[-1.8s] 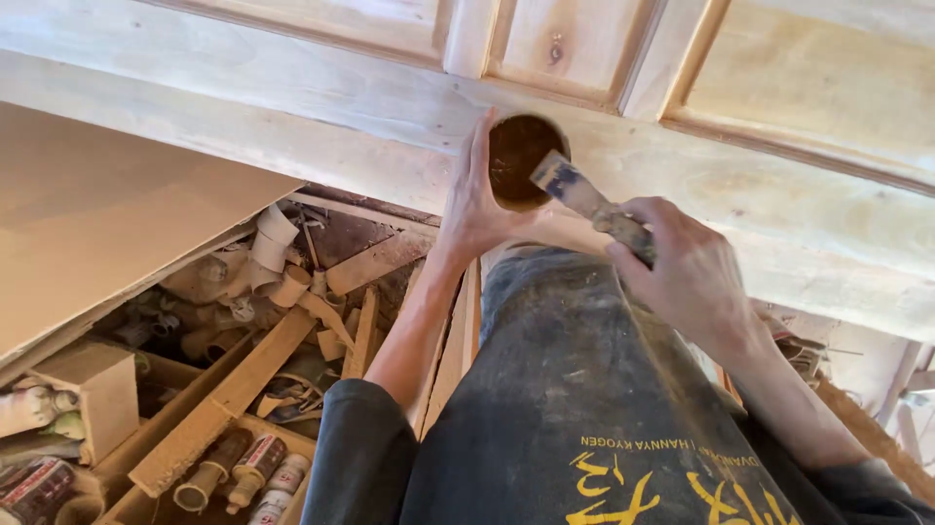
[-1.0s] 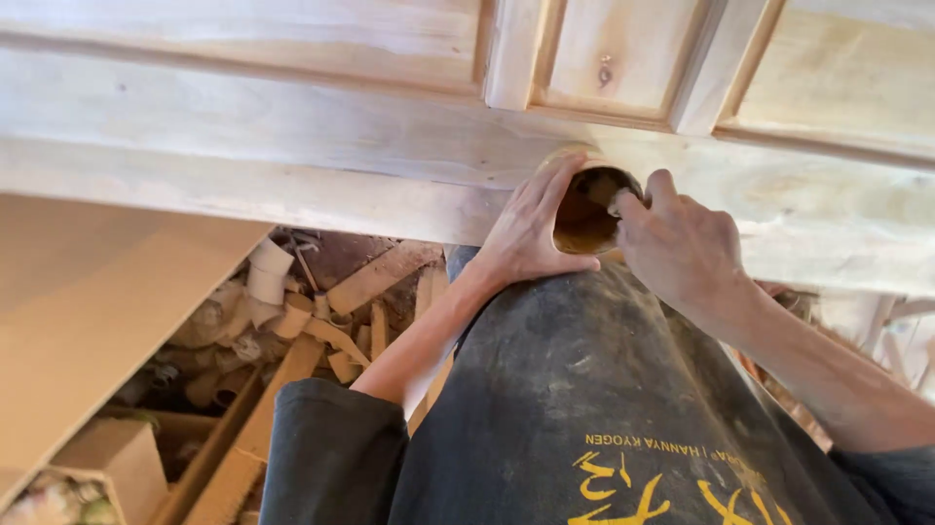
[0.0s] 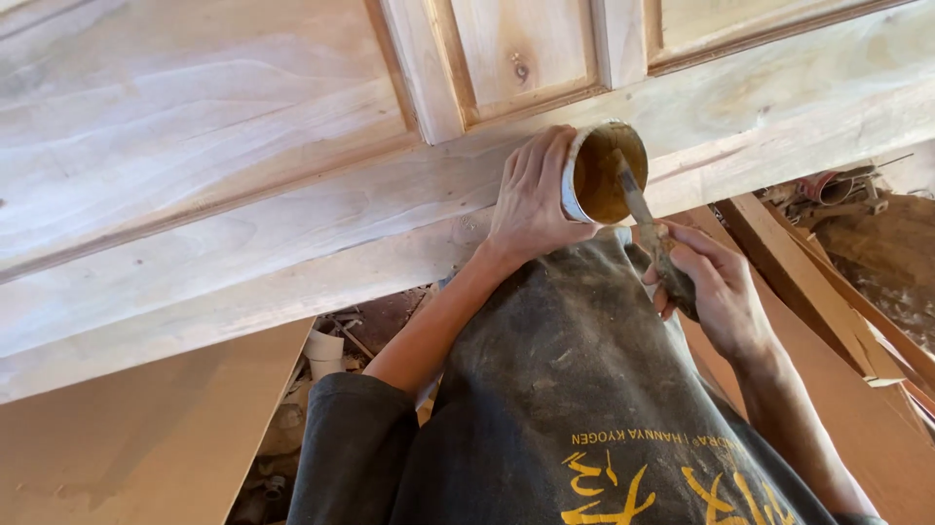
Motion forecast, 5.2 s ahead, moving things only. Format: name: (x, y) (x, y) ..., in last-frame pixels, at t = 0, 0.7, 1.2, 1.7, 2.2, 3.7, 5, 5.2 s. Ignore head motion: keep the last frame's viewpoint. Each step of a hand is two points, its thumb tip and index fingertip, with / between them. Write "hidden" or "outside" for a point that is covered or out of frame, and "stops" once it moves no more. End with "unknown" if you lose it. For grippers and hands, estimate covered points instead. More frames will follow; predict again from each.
round can of brown wood filler: (603, 174) (557, 163) (496, 192) (497, 199) (498, 197) (494, 190) (478, 198) (477, 198)
putty knife with dark handle: (650, 233) (649, 230) (598, 50) (588, 40) (595, 46) (522, 195) (652, 157) (651, 159)
left hand: (606, 213)/(578, 136) (585, 208)/(515, 129) (534, 236)/(449, 181) (557, 202)/(446, 209) (554, 191)/(444, 204) (536, 216)/(463, 162) (516, 233)/(433, 171) (514, 234)/(429, 171)
right hand: (674, 249)/(644, 236) (682, 254)/(647, 221) (626, 65)/(593, 48) (624, 43)/(580, 46) (622, 50)/(583, 53) (523, 206)/(521, 190) (649, 175)/(649, 141) (647, 181)/(648, 147)

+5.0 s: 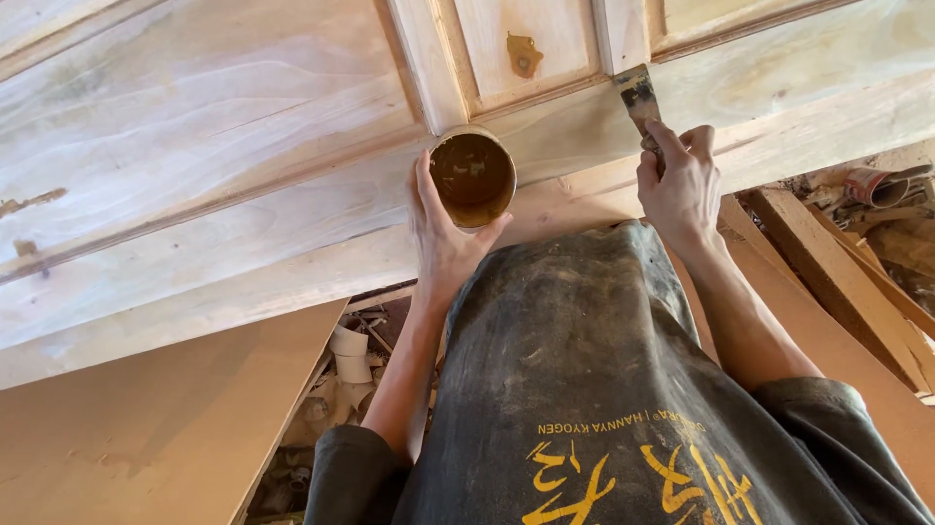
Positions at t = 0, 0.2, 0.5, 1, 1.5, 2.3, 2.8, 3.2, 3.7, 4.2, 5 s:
round can of brown wood filler: (470, 178) (469, 178) (469, 177) (471, 178) (471, 179) (435, 189) (358, 206) (302, 217) (295, 197) (317, 200) (325, 205)
putty knife with dark handle: (652, 139) (652, 141) (650, 143) (652, 140) (642, 149) (667, 136) (509, 181) (473, 187) (457, 198) (483, 197) (389, 241)
left hand: (510, 214)/(426, 151) (508, 215)/(423, 151) (509, 219)/(424, 148) (511, 220)/(425, 146) (516, 222)/(430, 142) (475, 219)/(394, 160) (409, 228)/(301, 193) (349, 234)/(242, 208) (337, 233)/(241, 166) (357, 237)/(268, 165) (364, 237)/(274, 166)
right hand: (649, 157)/(649, 123) (648, 164)/(649, 129) (646, 165)/(650, 130) (649, 160)/(650, 126) (638, 170)/(640, 135) (661, 153)/(663, 118) (505, 202)/(486, 158) (470, 204)/(455, 160) (455, 220)/(446, 173) (476, 210)/(471, 170) (390, 265)/(367, 202)

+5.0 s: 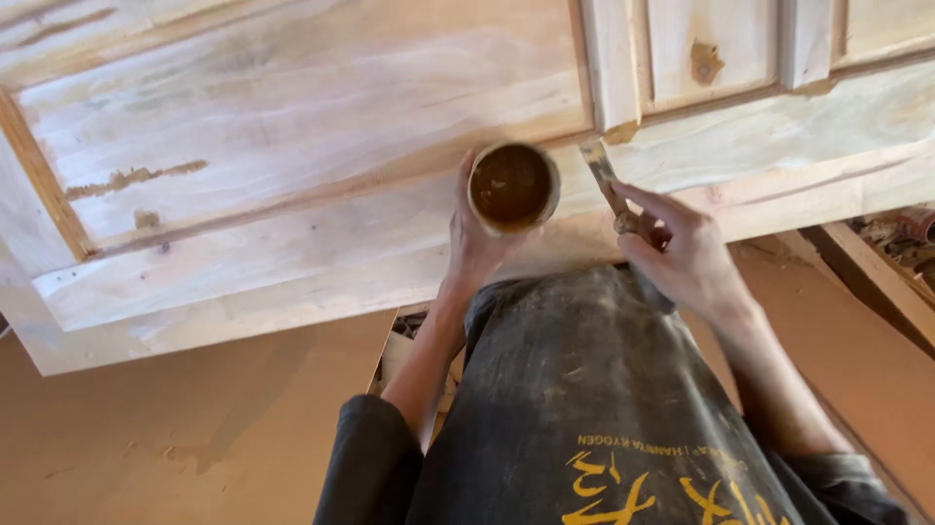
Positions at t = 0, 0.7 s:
putty knife with dark handle: (627, 220) (549, 191)
left hand: (546, 222)/(466, 143) (545, 222)/(501, 150)
right hand: (622, 246)/(605, 180) (564, 192)/(558, 194)

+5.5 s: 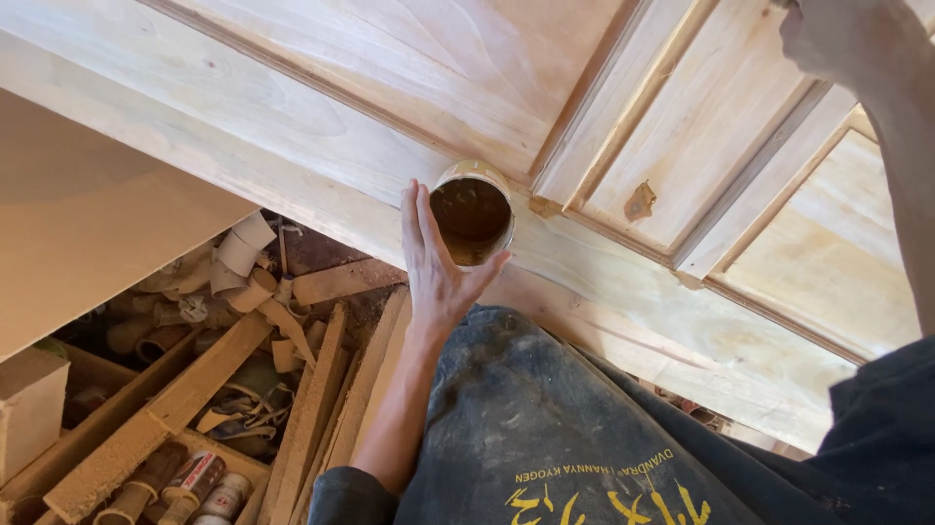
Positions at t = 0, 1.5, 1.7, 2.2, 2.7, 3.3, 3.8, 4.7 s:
round can of brown wood filler: (470, 214) (602, 287) (616, 283) (639, 287) (644, 287) (642, 289) (641, 292) (652, 290)
putty knife with dark handle: hidden (884, 270) outside outside outside outside (902, 148) (686, 326)
left hand: (510, 253)/(423, 182) (598, 323)/(610, 246) (638, 314)/(600, 240) (661, 285)/(594, 245) (681, 298)/(592, 252) (679, 303)/(592, 257) (664, 324)/(606, 257) (655, 334)/(627, 251)
right hand: (810, 14)/(811, 17) (866, 282)/(891, 247) outside (934, 136)/(922, 100) outside/(929, 91) outside (892, 166)/(898, 128) (681, 343)/(667, 310)

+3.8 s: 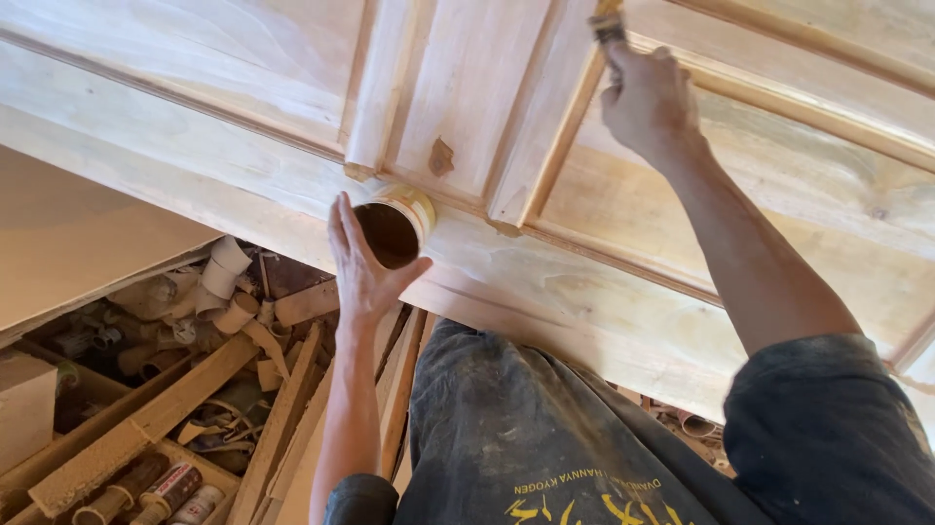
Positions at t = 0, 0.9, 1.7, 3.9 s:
round can of brown wood filler: (393, 227) (406, 226) (417, 219) (404, 220)
putty knife with dark handle: (618, 66) (426, 252) (430, 245) (552, 74)
left hand: (430, 260)/(343, 194) (418, 269)/(380, 193) (423, 257)/(386, 187) (422, 265)/(395, 179)
right hand: (612, 84)/(611, 48) (418, 268)/(417, 243) (432, 264)/(424, 234) (552, 69)/(562, 57)

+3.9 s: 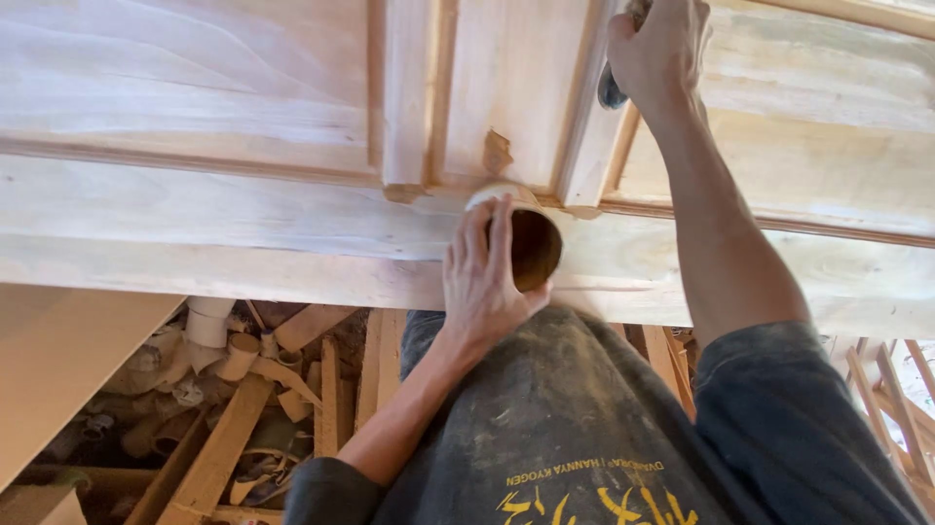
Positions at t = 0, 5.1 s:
round can of brown wood filler: (517, 238) (478, 243)
left hand: (542, 279)/(504, 196) (525, 264)/(417, 242)
right hand: (639, 13)/outside outside

